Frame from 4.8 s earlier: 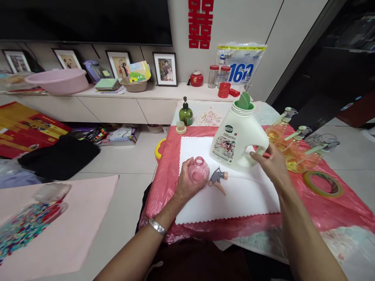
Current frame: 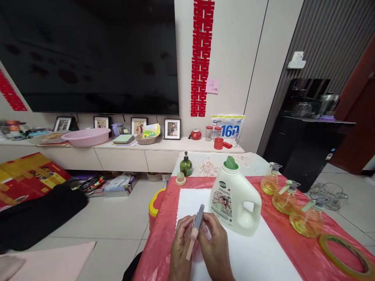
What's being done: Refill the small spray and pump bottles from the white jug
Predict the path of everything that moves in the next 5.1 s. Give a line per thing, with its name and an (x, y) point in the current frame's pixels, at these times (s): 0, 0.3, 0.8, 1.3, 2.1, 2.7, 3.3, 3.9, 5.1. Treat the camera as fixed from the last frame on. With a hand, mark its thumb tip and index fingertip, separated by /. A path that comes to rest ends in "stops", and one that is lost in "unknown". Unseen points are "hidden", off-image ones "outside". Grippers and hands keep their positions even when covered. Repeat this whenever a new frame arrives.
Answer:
clear pink spray bottle: (196, 248) (196, 249) (197, 249) (198, 243) (197, 246) (196, 238) (199, 244) (199, 247) (196, 246)
grey and pink trigger spray head: (198, 222) (198, 222) (198, 221) (196, 222) (196, 219) (198, 214) stops
left hand: (192, 229)/(194, 220) (193, 228)/(194, 220) (194, 228)/(193, 217) (195, 229)/(194, 218) (194, 227)/(196, 219) (202, 227)/(196, 215) (200, 227)/(197, 218) (196, 225)/(195, 218) (195, 229)/(197, 218)
right hand: (199, 225)/(196, 221) (199, 225)/(196, 220) (201, 224)/(195, 220) (197, 227)/(196, 222) (197, 227)/(195, 227) (196, 225)/(199, 221) (205, 226)/(197, 212) (203, 227)/(197, 218) (200, 228)/(200, 221)

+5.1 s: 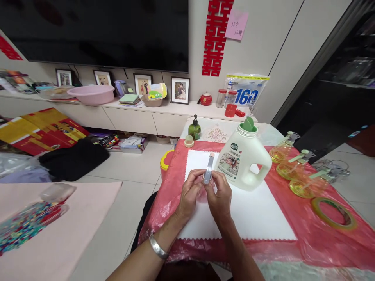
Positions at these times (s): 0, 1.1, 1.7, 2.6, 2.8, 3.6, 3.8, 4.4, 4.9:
left hand: (203, 180)/(205, 172) (209, 179)/(206, 174) (210, 182)/(206, 174) (208, 178)/(208, 173) (205, 177)/(207, 172) (208, 179)/(208, 171) (208, 179)/(207, 172) (203, 178)/(204, 174) (208, 180)/(204, 173)

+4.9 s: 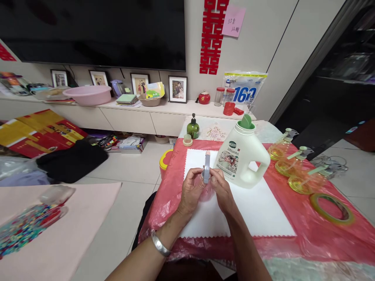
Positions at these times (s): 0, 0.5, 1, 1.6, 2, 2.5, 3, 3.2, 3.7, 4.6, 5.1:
clear pink spray bottle: (206, 192) (205, 192) (203, 192) (204, 193) (203, 193) (203, 192) (201, 188) (200, 188) (207, 191) (233, 206) (276, 204)
grey and pink trigger spray head: (207, 168) (207, 169) (206, 168) (207, 169) (206, 169) (208, 168) (209, 169) (208, 169) (223, 167) (266, 190) (306, 191)
left hand: (207, 178)/(203, 172) (205, 177)/(202, 174) (203, 175)/(203, 173) (200, 175)/(203, 172) (201, 175)/(204, 172) (201, 177)/(202, 170) (210, 198)/(201, 172) (210, 196)/(201, 173) (212, 205)/(203, 177) (227, 220)/(216, 191) (212, 211)/(216, 199)
right hand: (212, 176)/(204, 169) (208, 177)/(203, 171) (206, 179)/(206, 174) (205, 178)/(201, 171) (205, 179)/(204, 173) (206, 179)/(205, 173) (204, 179)/(204, 173) (203, 179)/(205, 173) (219, 180)/(217, 173) (230, 207)/(247, 191) unknown

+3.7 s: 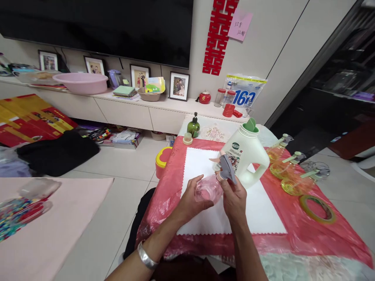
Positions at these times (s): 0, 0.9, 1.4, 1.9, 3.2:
clear pink spray bottle: (209, 190) (234, 205) (273, 204) (304, 204) hidden
grey and pink trigger spray head: (226, 168) (266, 191) (301, 193) (329, 195) hidden
left hand: (214, 204)/(204, 176) (227, 219)/(217, 190) (211, 209)/(216, 198) (212, 210)/(216, 199) (192, 141)/(193, 137)
right hand: (222, 180)/(220, 173) (233, 207)/(248, 191) unknown

